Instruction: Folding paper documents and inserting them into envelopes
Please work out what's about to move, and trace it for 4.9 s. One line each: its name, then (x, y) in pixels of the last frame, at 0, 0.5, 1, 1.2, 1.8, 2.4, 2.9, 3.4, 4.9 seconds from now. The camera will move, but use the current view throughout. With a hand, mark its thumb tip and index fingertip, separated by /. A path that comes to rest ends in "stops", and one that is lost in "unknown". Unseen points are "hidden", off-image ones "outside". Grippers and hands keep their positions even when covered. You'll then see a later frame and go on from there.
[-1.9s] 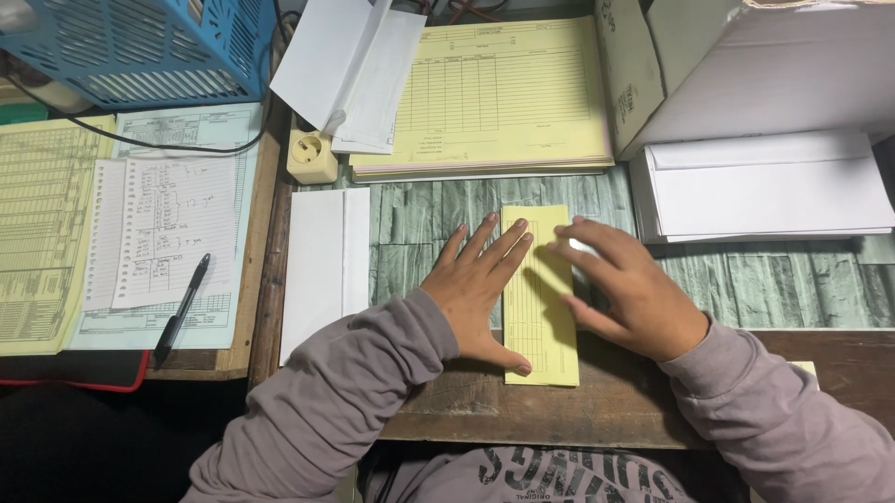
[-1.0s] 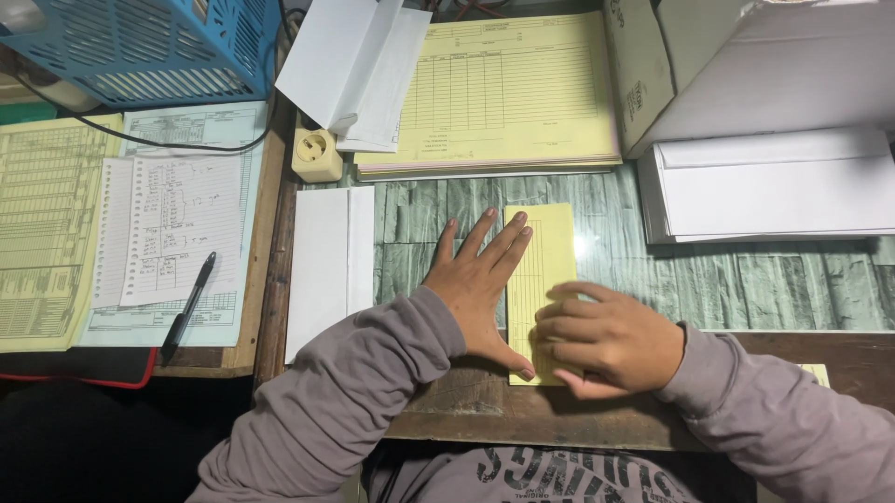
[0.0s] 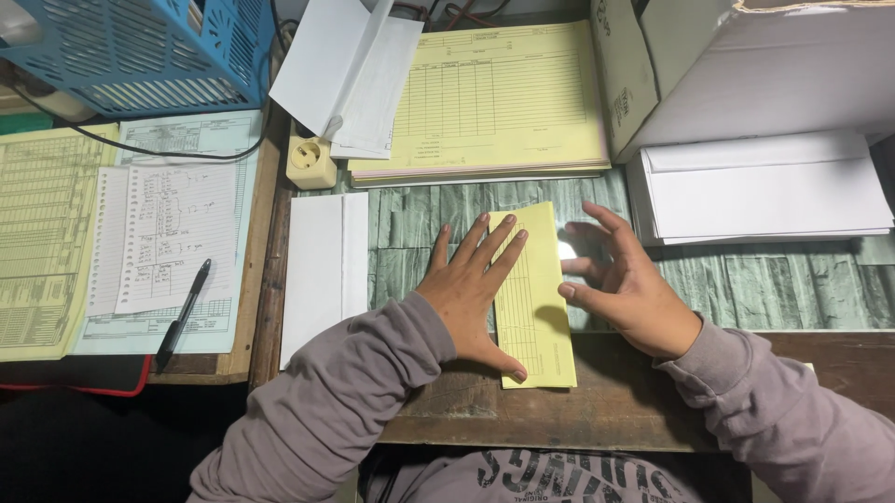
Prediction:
folded yellow form: (533, 295) (531, 301) (529, 286) (529, 286) (529, 286) (537, 285) (523, 287) (535, 352) (535, 352)
white envelope: (766, 187) (766, 187) (766, 188) (768, 184) (560, 267) (625, 206) (628, 206) (597, 179) (507, 245)
left hand: (524, 382)/(523, 233) (540, 340)/(536, 253) (537, 321)/(541, 265) (536, 322)/(541, 266) (545, 320)/(547, 292) (530, 307)/(544, 286) (518, 305)/(538, 289) (516, 312)/(530, 295) (508, 263)/(435, 158)
right hand: (563, 293)/(586, 204) (589, 284)/(580, 260) (754, 248)/(731, 215) (769, 230)/(752, 209) (548, 317)/(531, 299) (655, 224)/(667, 169) (655, 212)/(678, 166) (673, 215)/(684, 201) (533, 259)/(517, 244)

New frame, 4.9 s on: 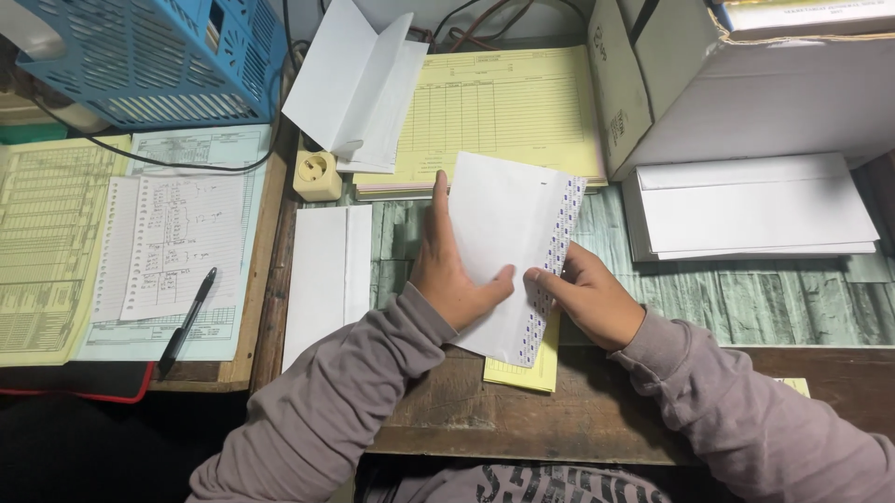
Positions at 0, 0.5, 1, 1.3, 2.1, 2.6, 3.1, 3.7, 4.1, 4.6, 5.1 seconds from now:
folded yellow form: (526, 366) (526, 366) (561, 294) (563, 301) (595, 290) (548, 267) (496, 267) (511, 260) (534, 251) (523, 264) (549, 241)
white envelope: (509, 257) (516, 259) (477, 238) (477, 238) (471, 230) (456, 225) (452, 165) (461, 205) (463, 242) (466, 230) (475, 233)
left hand: (510, 275)/(440, 174) (510, 295)/(453, 174) (470, 261)/(427, 170) (471, 257)/(422, 171) (469, 248)/(409, 169) (470, 238)/(406, 173) (470, 230)/(409, 161) (477, 253)/(425, 157) (472, 249)/(399, 167) (490, 262)/(420, 163) (492, 257)/(418, 165)
right hand: (534, 271)/(518, 257) (542, 270)/(536, 270) (548, 275)/(552, 248) (538, 311)/(572, 221) (603, 276)/(593, 228) (601, 286)/(591, 286) (577, 290)/(538, 264) (508, 310)/(553, 238) (565, 269)/(605, 172) (561, 262)/(606, 167) (562, 265)/(566, 202)

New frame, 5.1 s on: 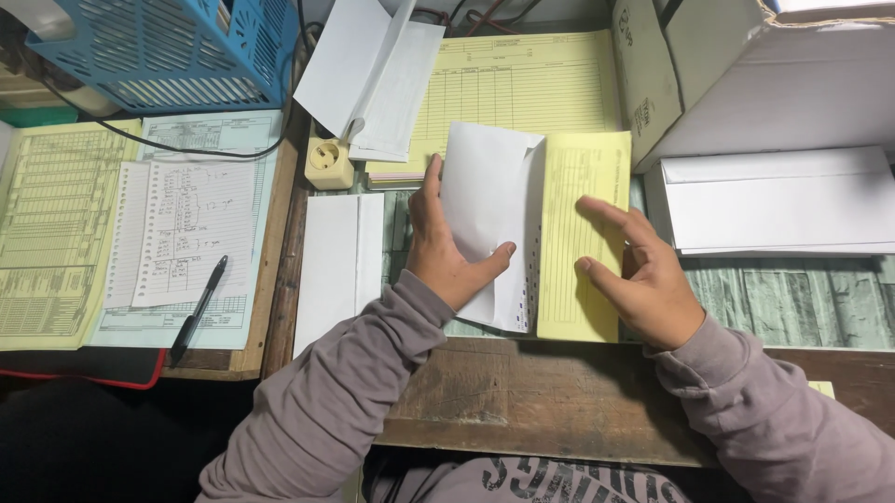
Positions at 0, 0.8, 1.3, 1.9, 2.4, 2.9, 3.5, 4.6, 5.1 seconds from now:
folded yellow form: (583, 238) (574, 229) (598, 218) (600, 236) (601, 238) (600, 237) (601, 247) hidden hidden
white envelope: (492, 225) (489, 215) (491, 213) (498, 211) (506, 212) (511, 212) (535, 229) (527, 248) (521, 259)
left hand: (509, 250)/(435, 154) (514, 247)/(435, 158) (521, 247)/(429, 154) (524, 255)/(437, 156) (534, 267)/(440, 160) (543, 272)/(439, 164) (530, 261)/(446, 167) (524, 254)/(498, 200) (515, 248)/(495, 212)
right hand: (582, 260)/(588, 195) (566, 280)/(598, 209) (570, 261)/(628, 190) (579, 266)/(599, 207) (583, 261)/(601, 205) (576, 257)/(596, 193) (574, 260)/(595, 185) (586, 256)/(574, 207) (580, 254)/(588, 220)

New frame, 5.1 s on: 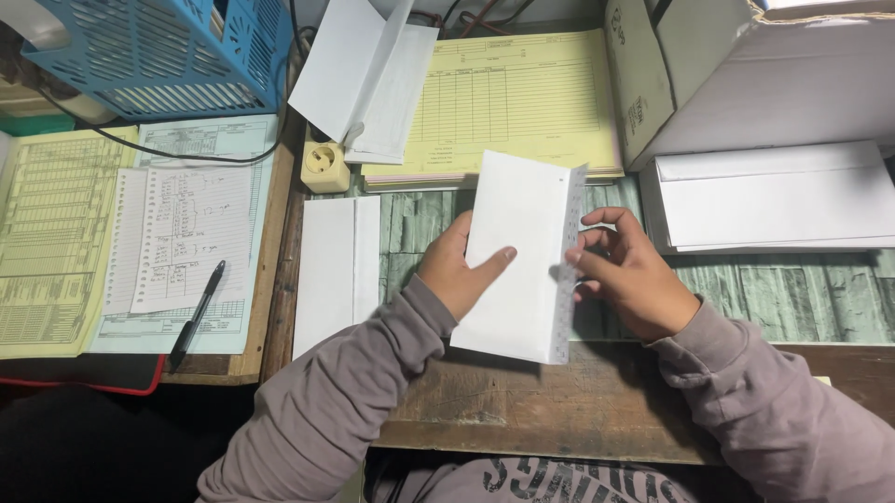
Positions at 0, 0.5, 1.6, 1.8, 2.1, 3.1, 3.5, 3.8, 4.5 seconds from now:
white envelope: (517, 258) (536, 286) (508, 299) (513, 300) (523, 308) (328, 281) (342, 283) (343, 284) (333, 286)
left hand: (510, 248)/(491, 213) (514, 301)/(483, 252) (493, 343)/(513, 260) (517, 345)/(497, 260) (544, 379)/(482, 263) (340, 305)/(274, 230) (379, 295)/(317, 253) (372, 301)/(307, 246) (352, 141)/(314, 104)
right hand: (576, 253)/(583, 219) (562, 275)/(563, 236) (551, 273)/(558, 209) (554, 275)/(561, 204) (549, 277)/(566, 204) (561, 269)/(583, 191) (557, 271)/(576, 195) (558, 273)/(574, 197) (556, 285)/(563, 210)

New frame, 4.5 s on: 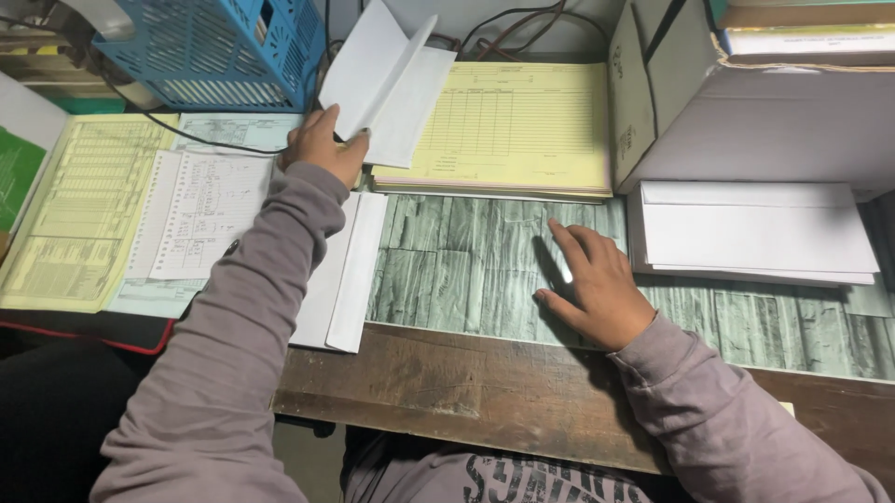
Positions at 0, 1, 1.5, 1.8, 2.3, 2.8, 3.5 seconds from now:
creased white printed sheet: (385, 84) (503, 222) (524, 281) (510, 324) (508, 328) (510, 326) (511, 334)
left hand: (366, 140)/(336, 106) (468, 304)/(501, 250) (383, 214)/(363, 146) (421, 255)/(425, 191) (533, 398)/(535, 323) (537, 402)/(542, 319) (507, 401)/(489, 304)
right hand: (539, 289)/(552, 221) (622, 250)/(596, 254) (688, 260)/(691, 246) (622, 324)/(639, 276) (584, 333)/(596, 273) (563, 373)/(582, 310) (553, 397)/(561, 308)

